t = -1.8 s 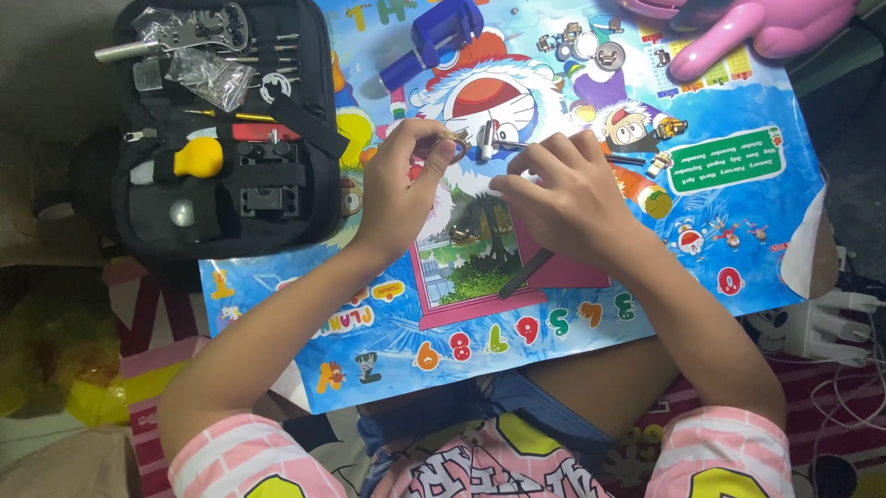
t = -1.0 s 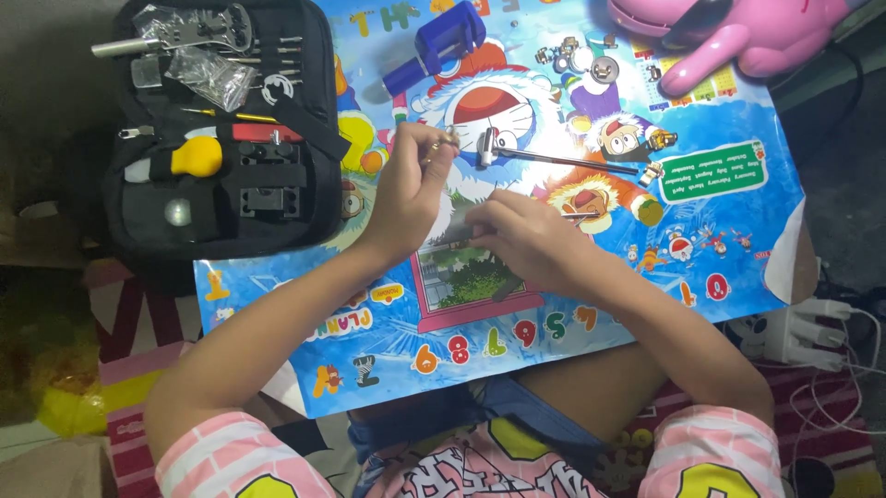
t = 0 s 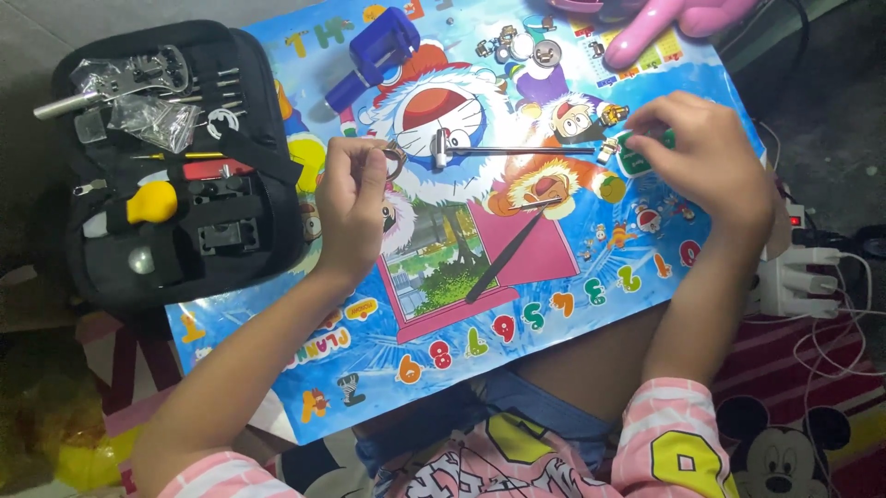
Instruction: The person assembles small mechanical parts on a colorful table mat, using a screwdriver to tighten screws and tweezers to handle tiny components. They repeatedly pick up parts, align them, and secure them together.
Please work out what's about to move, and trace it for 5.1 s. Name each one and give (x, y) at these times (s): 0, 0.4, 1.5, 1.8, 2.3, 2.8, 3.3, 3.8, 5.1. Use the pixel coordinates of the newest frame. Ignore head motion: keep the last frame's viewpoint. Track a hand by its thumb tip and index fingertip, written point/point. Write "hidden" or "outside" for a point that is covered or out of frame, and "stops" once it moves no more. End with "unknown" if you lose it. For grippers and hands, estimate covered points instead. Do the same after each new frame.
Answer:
gold wristwatch case: (390, 158) (389, 157) (385, 166) (386, 169) (387, 161) (318, 147) (349, 142) (375, 156) (390, 185)
shiny metal watch clasp: (608, 151) (608, 151) (610, 139) (609, 119) (606, 119) (595, 127) (583, 136) (569, 146) (569, 146)
left hand: (378, 158)/(385, 153) (386, 157)/(378, 146) (406, 167)/(400, 152) (402, 166)/(403, 154) (398, 163)/(397, 150) (325, 146)/(329, 131) (365, 145)/(365, 132) (395, 161)/(387, 141) (411, 189)/(418, 188)
right hand: (637, 143)/(636, 125) (617, 150)/(607, 130) (614, 141)/(603, 132) (624, 119)/(631, 107) (620, 139)/(616, 121) (594, 142)/(604, 126) (498, 26)/(496, 18) (452, 109)/(439, 98) (427, 170)/(417, 170)

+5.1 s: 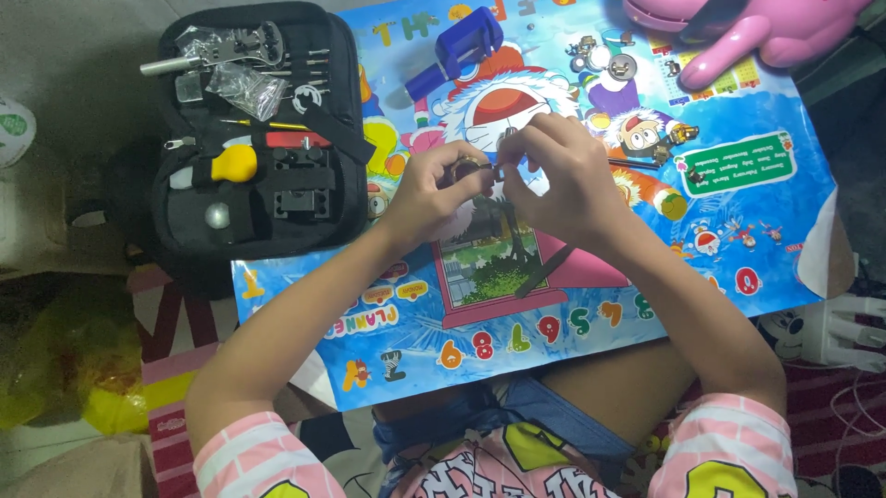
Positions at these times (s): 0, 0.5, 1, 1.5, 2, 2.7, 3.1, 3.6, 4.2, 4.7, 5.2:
gold wristwatch case: (467, 170) (463, 172) (463, 173) (462, 176) (460, 175) (461, 180) (470, 191) (478, 207) (477, 210) (480, 209) (479, 203)
left hand: (488, 175)/(492, 176) (487, 177)/(490, 175) (486, 177)/(488, 171) (487, 180)/(485, 174) (487, 175)/(485, 170) (489, 179)/(485, 175) (496, 192)/(492, 183) (508, 211)/(498, 202) (509, 214)/(498, 203) (512, 216)/(495, 206) (511, 208)/(495, 196)
right hand: (508, 159)/(500, 157) (500, 172)/(492, 161) (499, 172)/(491, 162) (502, 178)/(492, 167) (528, 182)/(520, 169) (545, 167)/(544, 172) (534, 165)/(557, 174) (527, 166)/(555, 195) (529, 167)/(552, 206) (515, 182)/(542, 199) (508, 181)/(517, 182)

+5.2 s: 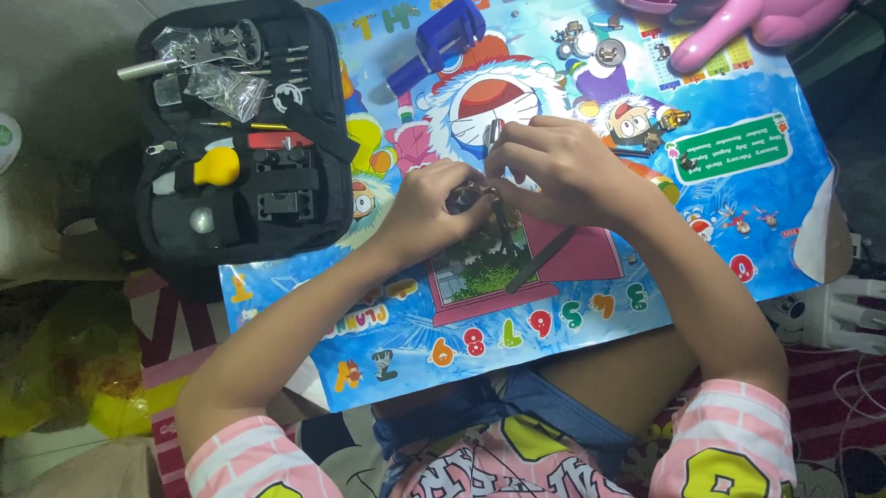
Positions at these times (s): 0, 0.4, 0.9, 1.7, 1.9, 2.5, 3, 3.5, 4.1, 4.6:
gold wristwatch case: (465, 196) (466, 192) (450, 183) (445, 175) (448, 177) (448, 172) (442, 183) (446, 189) stops
small hammer with black handle: (612, 152) (612, 152) (612, 152) (612, 152) (612, 152) (612, 152) (612, 152) (612, 152) (612, 152) (529, 133)
left hand: (497, 201)/(482, 189) (493, 196)/(482, 189) (486, 185)/(480, 175) (473, 172)/(480, 167) (475, 176)/(482, 172) (473, 168)/(474, 172) (467, 191)/(469, 185) (478, 195)/(468, 189) (469, 207)/(473, 190) (465, 195)/(461, 189)
right hand: (493, 174)/(501, 174) (488, 176)/(499, 177) (491, 188)/(489, 168) (484, 178)/(478, 163) (485, 183)/(481, 168) (486, 182)/(483, 171) (479, 190)/(483, 186) (477, 191)/(483, 185) (522, 189)/(497, 154) (549, 143)/(544, 125)

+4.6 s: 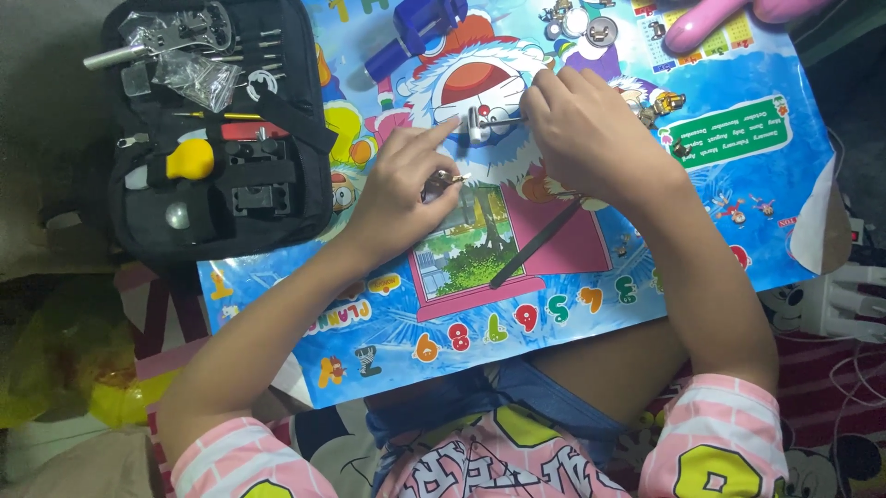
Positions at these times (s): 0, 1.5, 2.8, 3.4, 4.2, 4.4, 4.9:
gold wristwatch case: (439, 181) (425, 167) (425, 165) (426, 168) (425, 169) (425, 176) (431, 179)
small hammer with black handle: (518, 120) (489, 139) (487, 152) (475, 159) (558, 144) stops
left hand: (455, 185)/(451, 178) (447, 167)/(442, 161) (447, 165)/(441, 160) (449, 168)/(442, 163) (446, 180)/(448, 166) (450, 183)/(449, 179) (447, 187)/(447, 191)
right hand: (544, 128)/(539, 109) (525, 131)/(511, 139) (515, 135)/(512, 148) (511, 132)/(506, 145) (483, 182)/(472, 157) (463, 178)/(450, 164) (459, 183)/(461, 185)

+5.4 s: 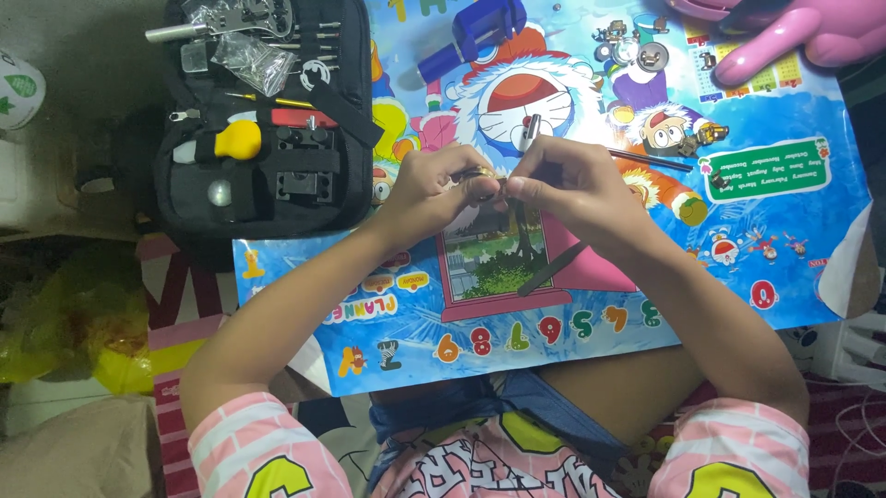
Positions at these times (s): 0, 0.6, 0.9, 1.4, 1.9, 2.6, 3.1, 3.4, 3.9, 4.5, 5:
gold wristwatch case: (478, 177) (476, 175) (475, 168) (459, 154) (452, 150) (443, 148) (459, 144) (472, 155) (479, 167) (484, 171) (488, 173)
left hand: (496, 182)/(492, 189) (499, 181)/(493, 189) (497, 175)/(496, 181) (484, 161)/(492, 151) (482, 161)/(465, 143) (476, 150)/(458, 140) (481, 148)/(478, 143) (489, 159)/(490, 162) (501, 170)/(499, 171) (496, 180)/(502, 172) (492, 175)/(514, 161)
right hand: (503, 187)/(508, 196) (504, 184)/(506, 194) (507, 172)/(506, 182) (568, 135)/(563, 124) (545, 147)/(531, 127) (547, 130)/(543, 133) (537, 132)/(536, 136) (517, 153)/(505, 146) (510, 167)/(493, 160) (514, 165)/(494, 163) (519, 173)/(492, 161)

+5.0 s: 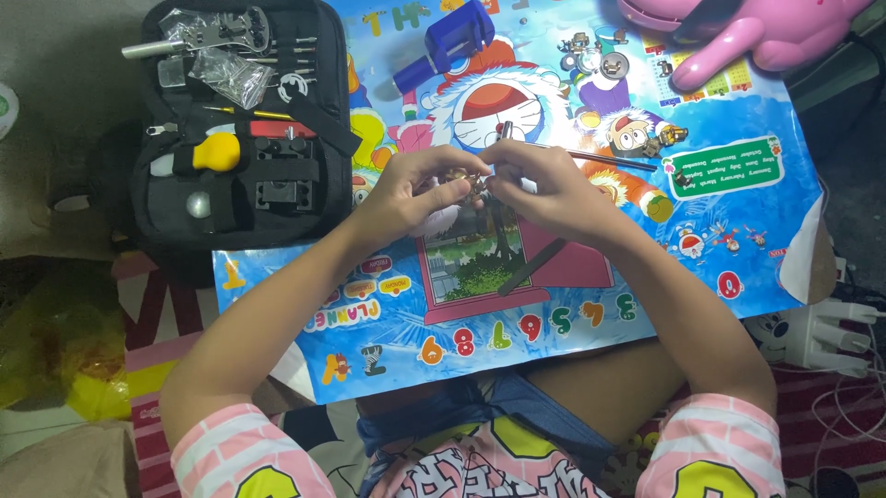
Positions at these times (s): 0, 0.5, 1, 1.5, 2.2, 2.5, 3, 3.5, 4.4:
gold wristwatch case: (465, 181) (467, 179) (459, 181) (466, 184) (467, 195) (459, 197) (447, 204) (425, 199) (440, 196)
left hand: (469, 182)/(489, 169) (467, 181)/(483, 160) (473, 186)/(462, 170) (483, 198)/(483, 187) (473, 182)/(482, 187) (453, 164)/(468, 194) (484, 193)/(441, 217) (431, 159)/(417, 202) (457, 163)/(429, 210)
right hand: (495, 180)/(469, 169) (499, 181)/(487, 182) (493, 181)/(492, 191) (493, 179)/(496, 192) (490, 188)/(495, 212) (475, 196)/(480, 222) (471, 222)/(481, 248) (466, 239)/(468, 257) (498, 185)/(517, 193)

